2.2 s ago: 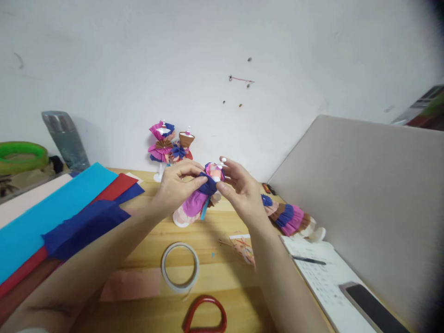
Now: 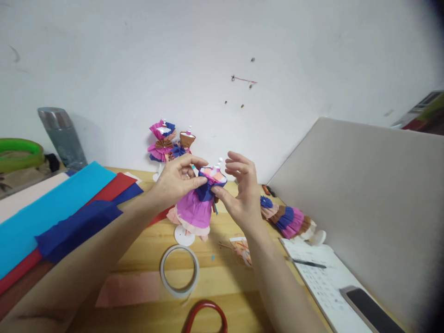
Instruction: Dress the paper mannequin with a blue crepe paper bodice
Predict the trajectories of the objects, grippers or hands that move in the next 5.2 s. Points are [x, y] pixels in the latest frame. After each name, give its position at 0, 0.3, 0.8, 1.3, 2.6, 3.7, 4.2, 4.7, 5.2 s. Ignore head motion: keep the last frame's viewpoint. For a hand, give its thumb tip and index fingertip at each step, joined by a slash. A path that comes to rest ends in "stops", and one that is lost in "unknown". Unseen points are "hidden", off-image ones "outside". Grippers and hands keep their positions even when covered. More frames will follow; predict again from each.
left hand: [207, 180]/[207, 166] [207, 178]/[207, 169] [206, 178]/[207, 171] [206, 177]/[208, 171] [215, 201]/[198, 203] [208, 193]/[199, 199] [207, 195]/[196, 185] [210, 188]/[207, 184] [207, 190]/[205, 185]
right hand: [212, 186]/[223, 168] [215, 185]/[216, 188] [213, 188]/[214, 191] [213, 185]/[213, 191] [212, 179]/[234, 152] [213, 177]/[233, 153] [213, 177]/[232, 152] [211, 183]/[224, 157] [216, 182]/[211, 180]

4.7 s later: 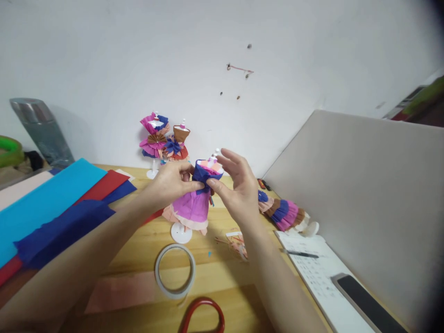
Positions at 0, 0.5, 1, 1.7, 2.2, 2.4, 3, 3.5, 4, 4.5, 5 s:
blue crepe paper bodice: [203, 179] [201, 179] [203, 179] [204, 179] [204, 178] [204, 178] [205, 178] [203, 179] [196, 182] [195, 184] [198, 187]
left hand: [205, 184]/[202, 181] [203, 186]/[200, 182] [205, 187]/[200, 182] [204, 188]/[201, 182] [206, 189]/[204, 179] [205, 188]/[200, 182] [204, 187]/[202, 181] [206, 187]/[204, 178] [185, 187]/[183, 183] [187, 171]/[195, 177] [196, 173]/[197, 178]
right hand: [207, 179]/[220, 151] [211, 178]/[206, 176] [213, 175]/[210, 176] [211, 173]/[214, 174] [210, 170]/[224, 147] [210, 175]/[234, 147] [222, 179]/[218, 177] [216, 175]/[213, 178] [211, 177]/[209, 181] stops

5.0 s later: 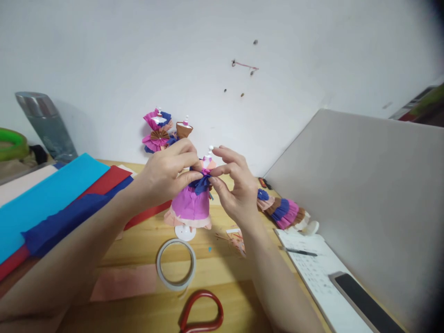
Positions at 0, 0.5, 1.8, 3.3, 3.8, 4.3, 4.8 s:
left hand: [199, 169]/[200, 174] [201, 169]/[200, 175] [200, 177]/[201, 169] [201, 169]/[212, 163] [203, 174]/[208, 145] stops

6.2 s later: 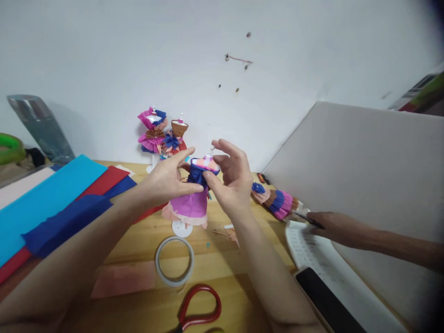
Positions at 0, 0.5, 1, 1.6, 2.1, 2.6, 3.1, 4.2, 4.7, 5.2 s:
left hand: [200, 187]/[194, 148] [200, 192]/[200, 150] [198, 181]/[198, 150] [200, 181]/[198, 149] [200, 181]/[200, 150] [200, 181]/[198, 146] [199, 183]/[198, 151] [198, 183]/[200, 151] [197, 189]/[202, 149] [183, 177]/[191, 149]
right hand: [204, 171]/[216, 142] [202, 171]/[215, 142] [199, 172]/[213, 141] [215, 170]/[219, 149] [193, 175]/[208, 142] [194, 173]/[207, 143] [196, 172]/[208, 145] [203, 182]/[205, 146] stops

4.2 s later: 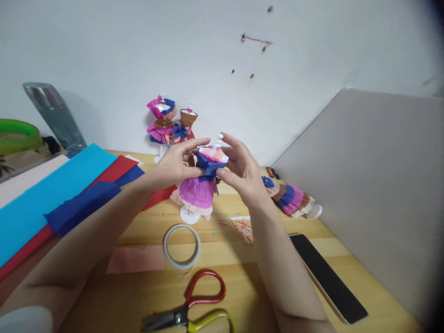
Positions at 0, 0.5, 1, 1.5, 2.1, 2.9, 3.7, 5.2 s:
red crepe paper strip: [159, 197] [159, 197] [159, 197] [159, 197] [159, 197] [148, 216] [152, 224] [145, 231]
left hand: [208, 173]/[211, 140] [207, 178]/[213, 138] [193, 165]/[201, 137] [210, 182]/[214, 148] [206, 172]/[211, 148] [206, 172]/[212, 153] [206, 172]/[212, 149] [199, 165]/[207, 153]
right hand: [215, 171]/[217, 135] [215, 171]/[217, 135] [213, 172]/[216, 136] [208, 170]/[214, 139] [222, 174]/[235, 135] [155, 223]/[144, 223] [154, 234]/[150, 206] [203, 165]/[221, 136]

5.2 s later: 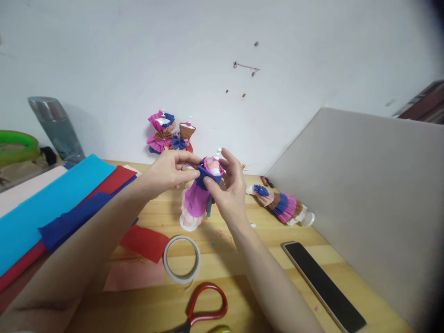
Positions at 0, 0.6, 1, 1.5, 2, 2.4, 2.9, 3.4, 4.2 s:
blue crepe paper bodice: [207, 179] [206, 179] [209, 183] [211, 186] [211, 186] [211, 188] [212, 186] [215, 177] [214, 180]
left hand: [200, 176]/[207, 165] [200, 173]/[200, 171] [206, 171]/[200, 169] [212, 173]/[203, 172] [216, 171]/[207, 173] [216, 174]/[211, 176] [214, 172]/[204, 171] [213, 180]/[215, 166] [211, 174]/[209, 166]
right hand: [204, 177]/[220, 150] [214, 178]/[213, 155] [232, 164]/[215, 158] [225, 173]/[215, 164] [223, 173]/[215, 166] [224, 177]/[215, 168] [222, 175]/[218, 163] [222, 169]/[227, 157] [228, 177]/[230, 166]

